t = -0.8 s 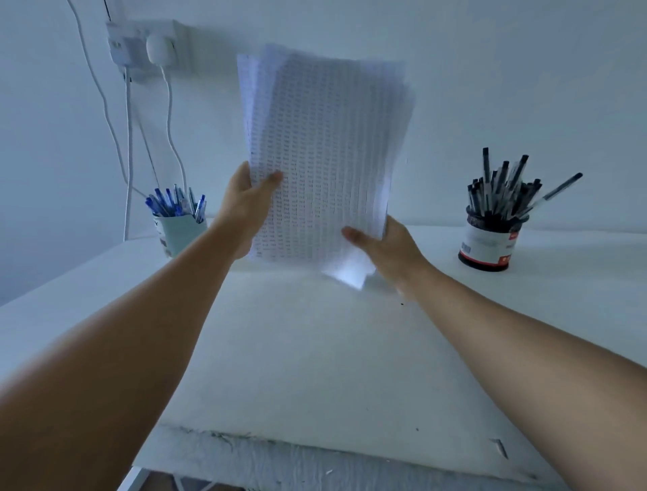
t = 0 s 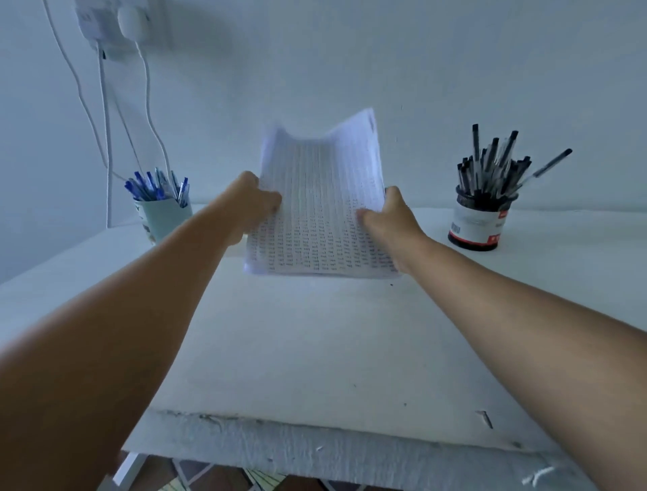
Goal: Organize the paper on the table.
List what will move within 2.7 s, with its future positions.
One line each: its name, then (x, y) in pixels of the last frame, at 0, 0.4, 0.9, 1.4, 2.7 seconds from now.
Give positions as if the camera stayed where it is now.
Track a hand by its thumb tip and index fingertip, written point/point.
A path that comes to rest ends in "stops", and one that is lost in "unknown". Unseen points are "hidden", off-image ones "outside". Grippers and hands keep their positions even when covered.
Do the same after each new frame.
stack of printed paper sheets: (319, 202) (315, 258) (306, 256) stops
light blue cup of blue pens: (163, 213) (163, 213) (163, 213) (248, 194) (294, 212)
left hand: (273, 199)/(267, 193) (280, 245)/(246, 208) (199, 220)/(133, 212) (269, 201)/(230, 190) (503, 217)/(456, 207)
right hand: (361, 209)/(370, 198) (340, 251)/(357, 209) (267, 268)/(279, 246) (281, 254)/(304, 234) (458, 227)/(489, 223)

